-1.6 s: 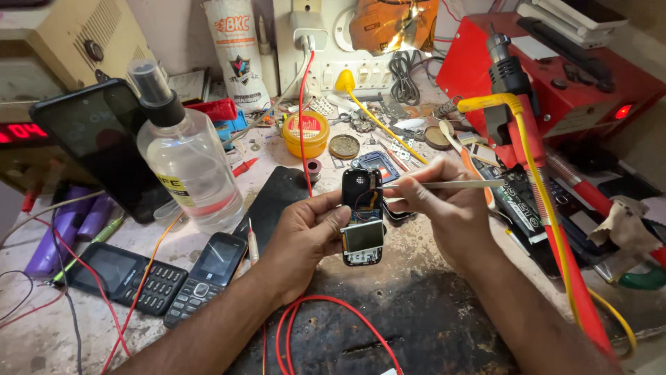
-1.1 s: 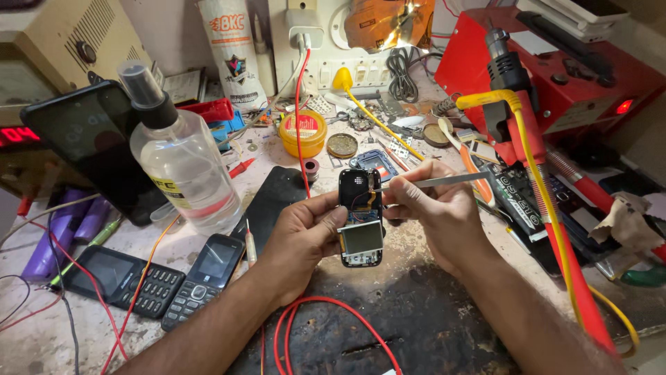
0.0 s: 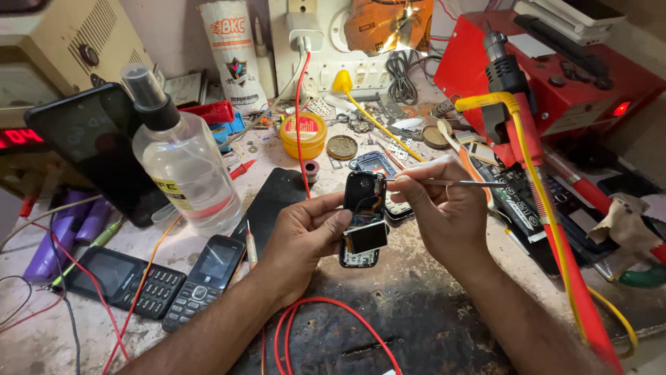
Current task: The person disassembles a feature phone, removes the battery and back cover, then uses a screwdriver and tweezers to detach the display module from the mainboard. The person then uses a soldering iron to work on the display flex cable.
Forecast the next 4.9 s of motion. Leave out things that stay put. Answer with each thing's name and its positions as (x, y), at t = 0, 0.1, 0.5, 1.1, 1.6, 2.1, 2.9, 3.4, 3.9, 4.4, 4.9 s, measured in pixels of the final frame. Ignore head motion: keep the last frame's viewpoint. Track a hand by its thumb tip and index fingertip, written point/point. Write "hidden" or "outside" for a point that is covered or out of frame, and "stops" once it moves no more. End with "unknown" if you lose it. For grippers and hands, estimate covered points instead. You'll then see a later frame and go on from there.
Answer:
black phone rear housing: (362, 213) (362, 213) (364, 217) (358, 210) (343, 196) (350, 207) (325, 202) (319, 200) stops
phone mainboard: (360, 245) (360, 245) (361, 248) (357, 241) (347, 227) (362, 217) (372, 222) (350, 221) (342, 216) (345, 213) (351, 222)
small phone display module: (366, 237) (366, 238) (365, 246) (362, 236) (350, 223) hidden hidden (368, 213) (359, 204) (374, 193) (377, 185)
steel tweezers: (447, 183) (447, 184) (439, 170) (443, 170) (407, 186) (374, 201) (380, 196) (367, 187) (363, 185) (396, 172) (407, 166)
left hand: (348, 215)/(361, 200) (347, 216)/(360, 201) (350, 219)/(363, 203) (346, 213)/(354, 193) (332, 202)/(332, 178) (352, 214)/(350, 190) (336, 208)/(323, 186) (340, 209)/(365, 221) (331, 200)/(357, 210) (332, 206)/(360, 209) (345, 215)/(362, 198)
right hand: (401, 181)/(408, 176) (400, 183)/(406, 179) (412, 174)/(410, 178) (422, 168)/(418, 168) (375, 214)/(367, 196) (351, 228)/(365, 202) (366, 222)/(378, 191) (351, 235)/(369, 186) (365, 221)/(370, 183) (392, 192)/(380, 176) (399, 188)/(390, 178)

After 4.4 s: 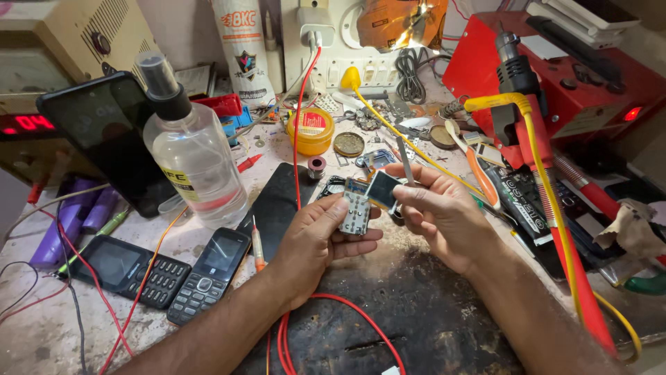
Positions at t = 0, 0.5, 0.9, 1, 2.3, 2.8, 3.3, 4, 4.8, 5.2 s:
phone mainboard: (354, 208) (360, 217) (361, 225) (361, 227) (340, 235) hidden hidden (349, 262) (351, 251) (359, 249)
small phone display module: (384, 190) (387, 182) (390, 175) (391, 175) (367, 196) (365, 199) (374, 221) (364, 210) (361, 198) (383, 208)
steel tweezers: (407, 170) (418, 164) (415, 165) (416, 167) (396, 187) (392, 191) (412, 169) hidden hidden (391, 191)
left hand: (341, 201)/(369, 206) (354, 211)/(371, 194) (359, 219)/(371, 199) (360, 218)/(371, 203) (370, 230)/(346, 204) (369, 235)/(362, 215) (375, 238)/(362, 220) (371, 229)/(361, 213) (350, 208)/(353, 197) (375, 248)/(357, 191)
right hand: (402, 190)/(390, 173) (410, 186)/(400, 175) (414, 174)/(410, 186) (414, 174)/(409, 186) (385, 206)/(385, 204) (382, 209)/(384, 208) (409, 179)/(408, 179) (381, 212)/(376, 203) (383, 211)/(376, 208) (386, 206)/(383, 207)

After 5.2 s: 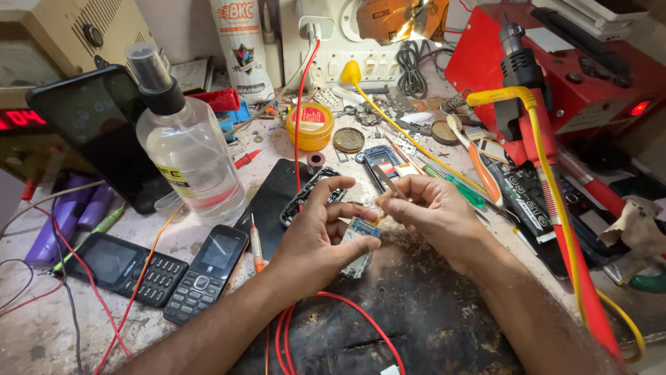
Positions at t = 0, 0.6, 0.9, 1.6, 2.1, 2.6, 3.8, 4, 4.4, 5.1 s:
phone mainboard: (359, 247) (361, 243) (352, 238) (355, 238) (350, 233) (350, 230) stops
small phone display module: (383, 204) (388, 208) (412, 178) stops
steel tweezers: (391, 187) (388, 191) (408, 162) (449, 198) stops
yellow soldering iron: (484, 97) (484, 97) (484, 97) (484, 97) (482, 82) (411, 111) (471, 286) (468, 285) (464, 282) (463, 282)
left hand: (375, 246)/(356, 187) (376, 254)/(359, 191) (368, 254)/(355, 191) (364, 252)/(359, 212) (361, 246)/(347, 203) (359, 245)/(346, 199) (361, 243)/(355, 208) stops
right hand: (386, 202)/(383, 203) (380, 206)/(379, 200) (422, 176)/(412, 164) (451, 127)/(486, 113) (459, 88)/(477, 81) (390, 112)/(397, 110) (447, 275)/(464, 259) (442, 274)/(459, 259) (440, 272)/(455, 255) (439, 271)/(454, 254)

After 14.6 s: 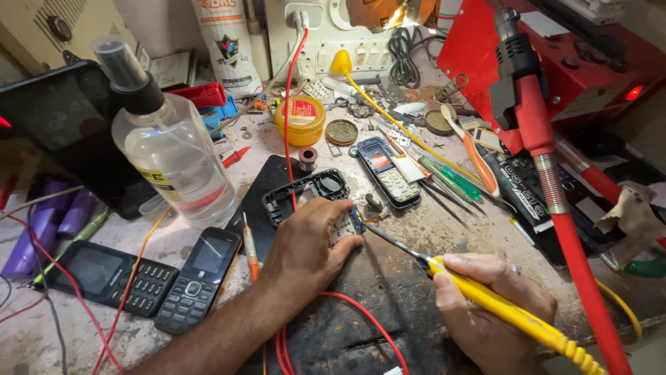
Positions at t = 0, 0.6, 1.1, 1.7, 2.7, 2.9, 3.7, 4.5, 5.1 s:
yellow soldering iron: (466, 286) (467, 286) (466, 285) (467, 287) (466, 287) (467, 288) (511, 272) (412, 119) (408, 120)
right hand: (445, 273)/(456, 258) (444, 272)/(456, 257) (444, 275)/(455, 259) (445, 274)/(456, 260) (443, 276)/(455, 260) (445, 274)/(455, 260) (496, 255)/(503, 252) (387, 119)/(397, 115) (389, 120)/(399, 115)

